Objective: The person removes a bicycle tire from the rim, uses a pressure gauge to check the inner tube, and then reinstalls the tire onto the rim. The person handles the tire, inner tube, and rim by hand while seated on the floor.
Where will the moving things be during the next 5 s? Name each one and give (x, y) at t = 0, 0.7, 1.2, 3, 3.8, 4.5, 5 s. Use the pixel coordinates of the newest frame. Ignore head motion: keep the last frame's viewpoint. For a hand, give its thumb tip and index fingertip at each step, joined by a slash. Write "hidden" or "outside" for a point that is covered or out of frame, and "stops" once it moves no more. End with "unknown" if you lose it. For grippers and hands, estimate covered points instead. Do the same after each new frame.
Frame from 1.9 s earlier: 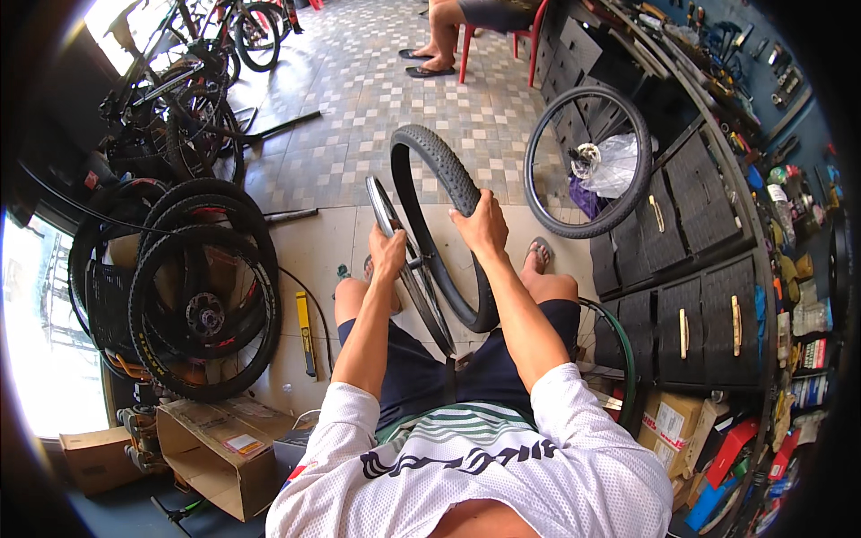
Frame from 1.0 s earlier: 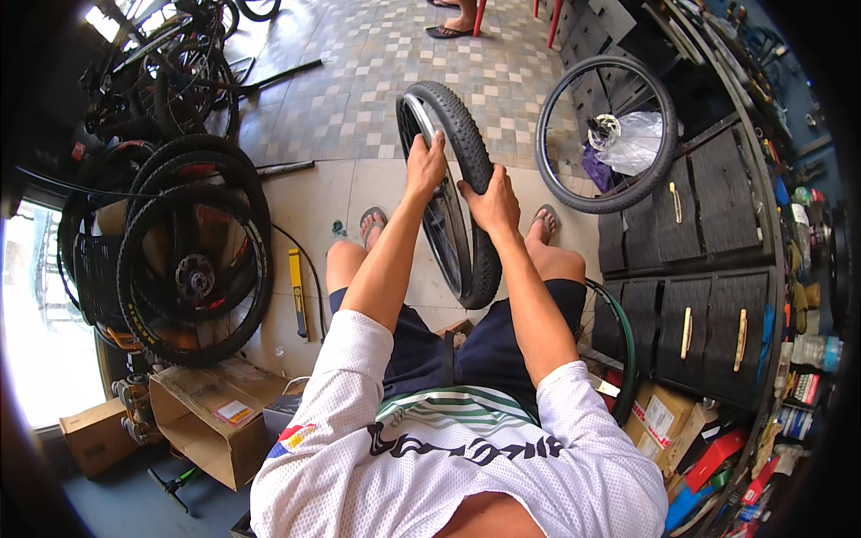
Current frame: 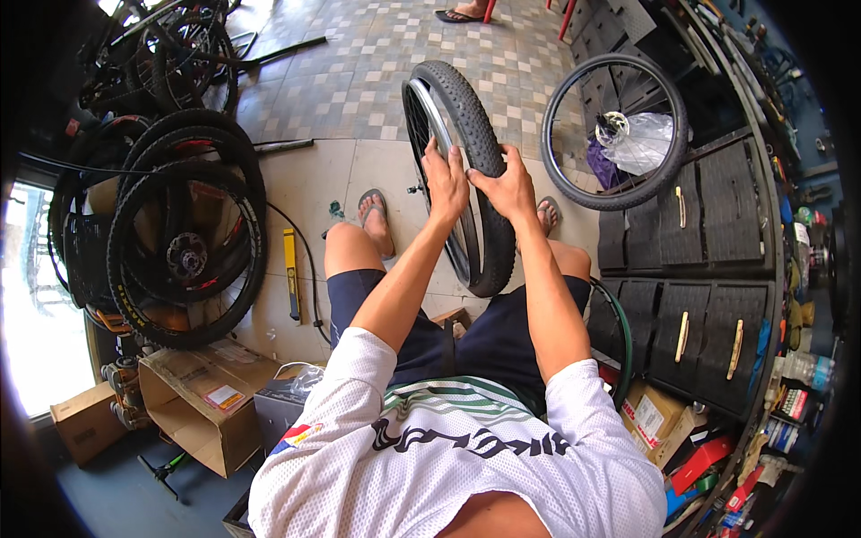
black knobby bicycle tire: (467, 175) (471, 170) (461, 169) (460, 176) (457, 167) (472, 34) (500, 60)
spoked wheel rim with disc rotor: (441, 182) (451, 173) (445, 172) (446, 184) (451, 180) (446, 87) (463, 116)
left hand: (448, 144)/(432, 136) (459, 143)/(460, 133) (471, 184)/(468, 168) (476, 196)/(475, 155) (479, 160)/(472, 126) unknown
right hand: (471, 173)/(496, 152) (485, 164)/(503, 146) (482, 146)/(489, 146) (472, 150)/(485, 145) (468, 79)/(497, 69) (638, 170)/(634, 145) (691, 193)/(661, 160)

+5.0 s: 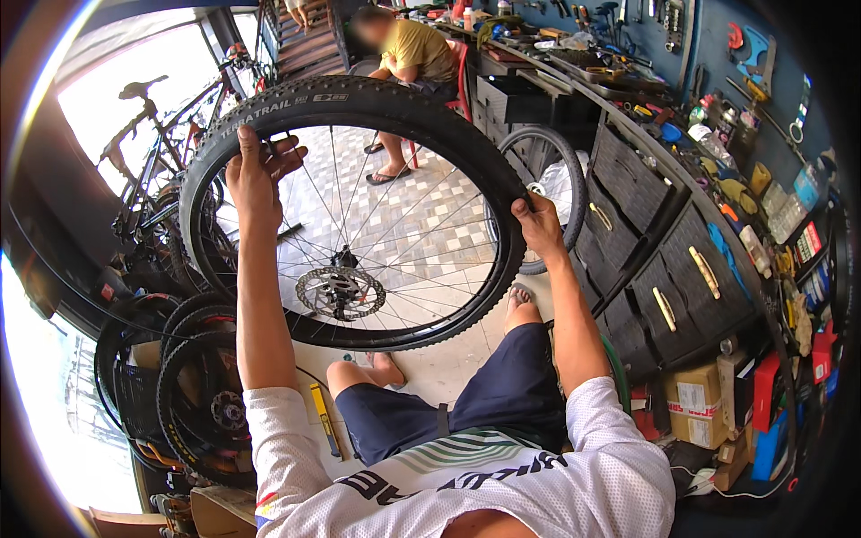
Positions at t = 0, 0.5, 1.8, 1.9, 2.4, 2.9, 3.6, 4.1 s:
black knobby bicycle tire: (352, 210) (349, 202) (343, 180) (336, 188) (359, 192) (404, 200) (442, 183) (444, 166)
spoked wheel rim with disc rotor: (348, 239) (344, 235) (338, 212) (332, 214) (360, 214) (401, 213) (444, 182) (446, 165)
left hand: (243, 128)/(278, 134) (211, 113)/(239, 113) (183, 97)/(212, 89) (187, 97)/(214, 90) (234, 84)/(257, 84) (257, 230)/(250, 226) (314, 280)/(342, 284) (325, 287)/(353, 277)
right hand: (515, 202)/(504, 198) (506, 225)/(509, 212) (505, 241)/(515, 224) (496, 254)/(510, 236) (391, 273)/(399, 247) (404, 266)/(410, 240) (434, 229)/(441, 211) (435, 217)/(449, 190)

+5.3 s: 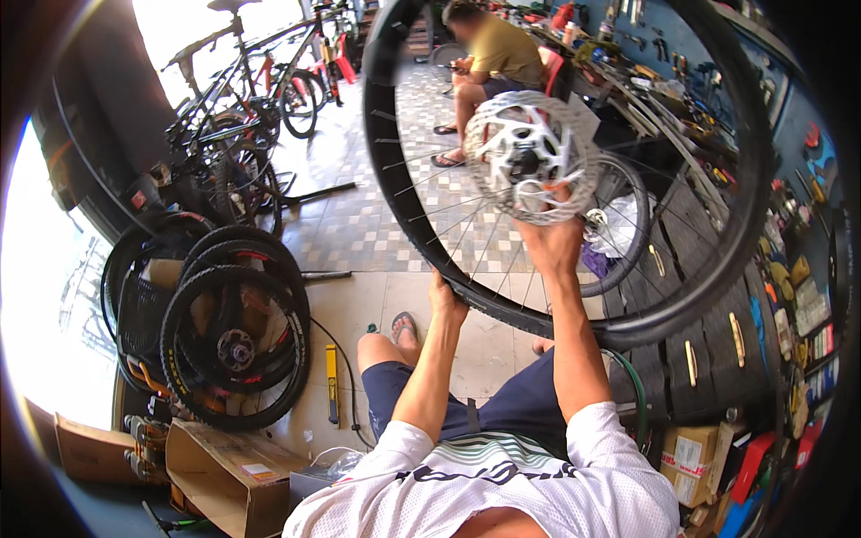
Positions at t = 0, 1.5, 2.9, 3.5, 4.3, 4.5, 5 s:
black knobby bicycle tire: (565, 155) (530, 213) (496, 224) (505, 217) (502, 218) stops
spoked wheel rim with disc rotor: (549, 157) (525, 239) (499, 248) (508, 240) (504, 240) stops
left hand: (426, 263)/(447, 264) (392, 116)/(381, 130) (571, 124)/(543, 110) (552, 117)/(520, 102) (542, 105)/(515, 106) (534, 103)/(511, 101) (539, 112)/(504, 105)
right hand: (512, 208)/(532, 187) (611, 157)/(624, 116) (574, 130)/(579, 132) (560, 125)/(565, 107) (547, 110)/(562, 118) (541, 107)/(554, 113) (541, 117)/(554, 111)

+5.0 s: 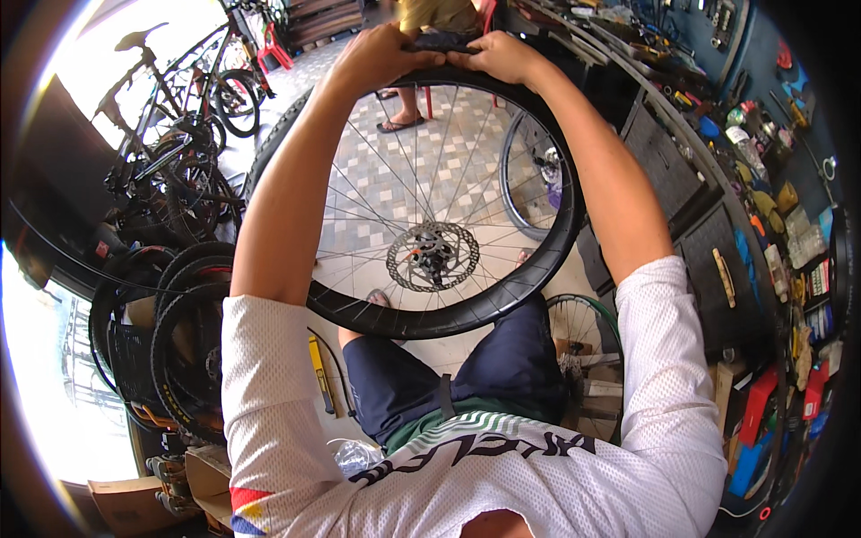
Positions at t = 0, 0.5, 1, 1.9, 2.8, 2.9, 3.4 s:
black knobby bicycle tire: (414, 191) (405, 190) (404, 187) (440, 190) (401, 195) (402, 195) (401, 205)
spoked wheel rim with disc rotor: (424, 215) (413, 216) (414, 210) (447, 208) (412, 214) (413, 213) (411, 220)
left hand: (431, 61)/(393, 64) (388, 72)/(355, 77) (391, 59)/(366, 75) (417, 62)/(391, 66) (358, 70)/(337, 88) stops
right hand: (439, 65)/(460, 55) (405, 71)/(412, 39) (404, 61)/(417, 44) (411, 69)/(428, 58) (362, 71)/(382, 57) (361, 70)/(380, 57) (367, 72)/(382, 65)

